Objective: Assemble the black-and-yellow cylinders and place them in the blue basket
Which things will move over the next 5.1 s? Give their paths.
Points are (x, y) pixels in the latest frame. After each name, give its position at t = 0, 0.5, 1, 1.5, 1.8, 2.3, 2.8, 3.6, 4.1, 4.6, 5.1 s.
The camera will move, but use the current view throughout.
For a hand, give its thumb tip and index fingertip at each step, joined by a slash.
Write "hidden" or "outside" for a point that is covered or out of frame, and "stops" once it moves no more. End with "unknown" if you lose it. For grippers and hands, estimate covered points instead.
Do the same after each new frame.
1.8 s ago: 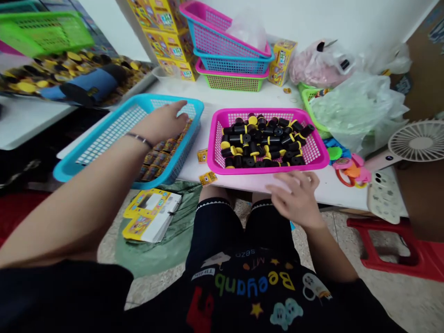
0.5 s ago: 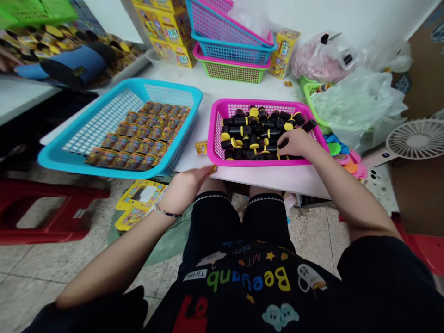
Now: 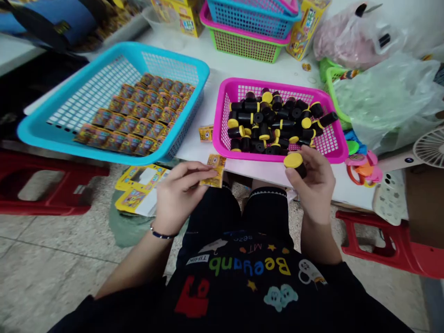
black cylinder with yellow cap: (296, 165) (274, 181) (270, 189) (258, 186) (244, 196) (245, 205) (242, 209) (238, 198) (237, 202) (237, 213) (244, 205)
yellow printed label sleeve: (213, 174) (253, 198) (252, 200) (246, 191) (238, 199) (238, 207) hidden hidden hidden hidden hidden
left hand: (208, 175)/(218, 173) (254, 205)/(245, 166) (254, 205)/(247, 164) (252, 202)/(227, 156) (252, 206)/(229, 164) (253, 215)/(236, 170) (249, 222)/(235, 168) (256, 210)/(262, 178) (260, 213)/(256, 174) (261, 236)/(272, 180) (269, 222)/(264, 166)
right hand: (285, 169)/(300, 149) (280, 185)/(291, 183) (272, 190)/(281, 183) (262, 192)/(267, 187) (247, 203)/(248, 203) (247, 210)/(247, 211) (250, 216)/(240, 214) (239, 207)/(235, 201) (242, 218)/(233, 212) (246, 227)/(236, 214) (250, 222)/(241, 220)

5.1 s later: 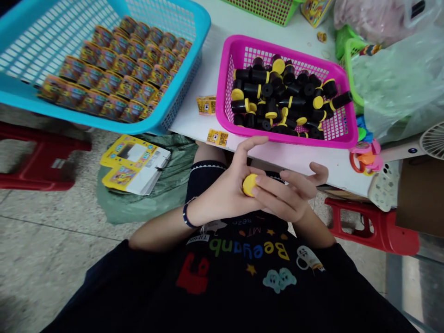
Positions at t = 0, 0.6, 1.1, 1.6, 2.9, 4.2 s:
black cylinder with yellow cap: (250, 185) (252, 168) (270, 176) (270, 175) hidden hidden
left hand: (277, 203)/(276, 143) (267, 183)/(265, 154) (276, 201)/(283, 141) (273, 197)/(278, 142) (195, 46)/(179, 44) (215, 145)/(216, 150)
right hand: (253, 203)/(245, 200) (251, 180)/(257, 170) (273, 180)/(266, 173) (276, 172)/(273, 178) (309, 178)/(305, 180) (313, 112)/(317, 98)

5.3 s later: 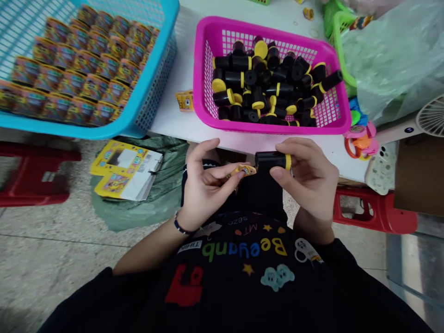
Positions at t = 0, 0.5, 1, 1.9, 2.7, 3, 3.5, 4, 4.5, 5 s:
black cylinder with yellow cap: (273, 162) (261, 163) (256, 171) (247, 174) (247, 164) (242, 164) (244, 181) (245, 187) (243, 195) (241, 198)
yellow printed label sleeve: (243, 170) (242, 172) (242, 173) (242, 174) (243, 164) (241, 167) (242, 186) hidden hidden hidden
left hand: (245, 176)/(220, 144) (237, 178)/(251, 155) unknown
right hand: (269, 170)/(272, 149) (263, 170)/(267, 148) (252, 184)/(254, 158) (253, 188)/(250, 164) (248, 177)/(251, 163) (241, 186)/(235, 158) (240, 198)/(237, 176) (246, 202)/(239, 189) (248, 195)/(241, 204) unknown

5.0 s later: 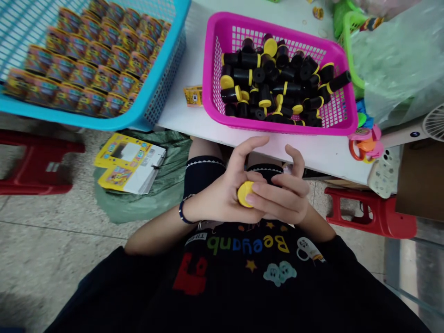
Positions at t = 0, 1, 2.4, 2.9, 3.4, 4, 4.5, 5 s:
black cylinder with yellow cap: (246, 194) (219, 170) hidden hidden hidden hidden hidden hidden
black cylinder with yellow cap: hidden hidden hidden hidden (270, 51) (284, 45) (286, 118) (279, 143)
yellow printed label sleeve: (194, 95) (194, 95) (194, 95) (194, 95) (202, 113) (211, 130) (225, 155) (229, 156)
left hand: (266, 212)/(271, 143) (234, 182)/(225, 184) unknown

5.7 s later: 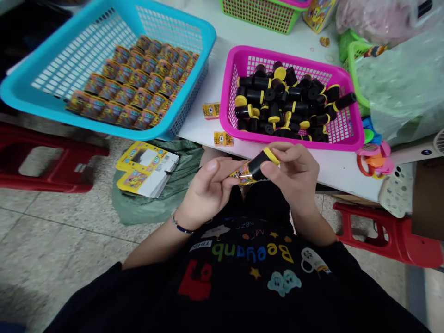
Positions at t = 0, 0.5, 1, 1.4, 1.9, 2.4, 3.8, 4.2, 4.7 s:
black cylinder with yellow cap: (262, 164) (243, 175) (245, 173) (243, 170) (240, 166) (240, 175) (241, 180) hidden hidden
yellow printed label sleeve: (242, 173) (236, 179) (239, 175) (238, 171) (235, 170) (238, 181) hidden hidden hidden
left hand: (236, 180)/(224, 154) (248, 186)/(215, 133) (244, 182)/(236, 165) (243, 180)/(230, 158) (253, 180)/(217, 137) (257, 189)/(242, 160) (260, 195)/(253, 169) outside/(156, 33) (205, 34)/(174, 45)
right hand: (262, 165)/(274, 164) (245, 186)/(252, 181) (246, 187)/(260, 171) (245, 180)/(257, 174) (240, 184)/(239, 160) (241, 188)/(232, 173) (241, 192)/(236, 187) (274, 174)/(269, 171) (284, 180)/(278, 177)

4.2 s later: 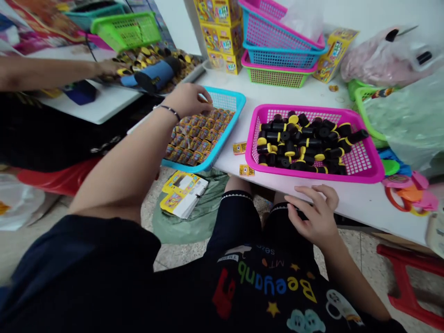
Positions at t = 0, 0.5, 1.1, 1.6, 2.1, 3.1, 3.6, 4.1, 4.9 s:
black cylinder with yellow cap: hidden hidden hidden (339, 151) (331, 163) (304, 206) (288, 206) (284, 213) (269, 201)
yellow printed label sleeve: (247, 170) (247, 170) (247, 170) (247, 174) (248, 171) (282, 215) (277, 213) (271, 216) (265, 204)
left hand: (213, 92)/(209, 106) (238, 104)/(219, 112) (238, 186)/(240, 185) (235, 182)/(243, 179) (238, 177)/(238, 169) (281, 222)/(293, 203) (279, 221)/(285, 216) (283, 225)/(276, 190) (278, 210)/(255, 170)
right hand: (290, 202)/(285, 199) (302, 209)/(294, 206) (316, 163)/(316, 152) (324, 157)/(323, 146) unknown

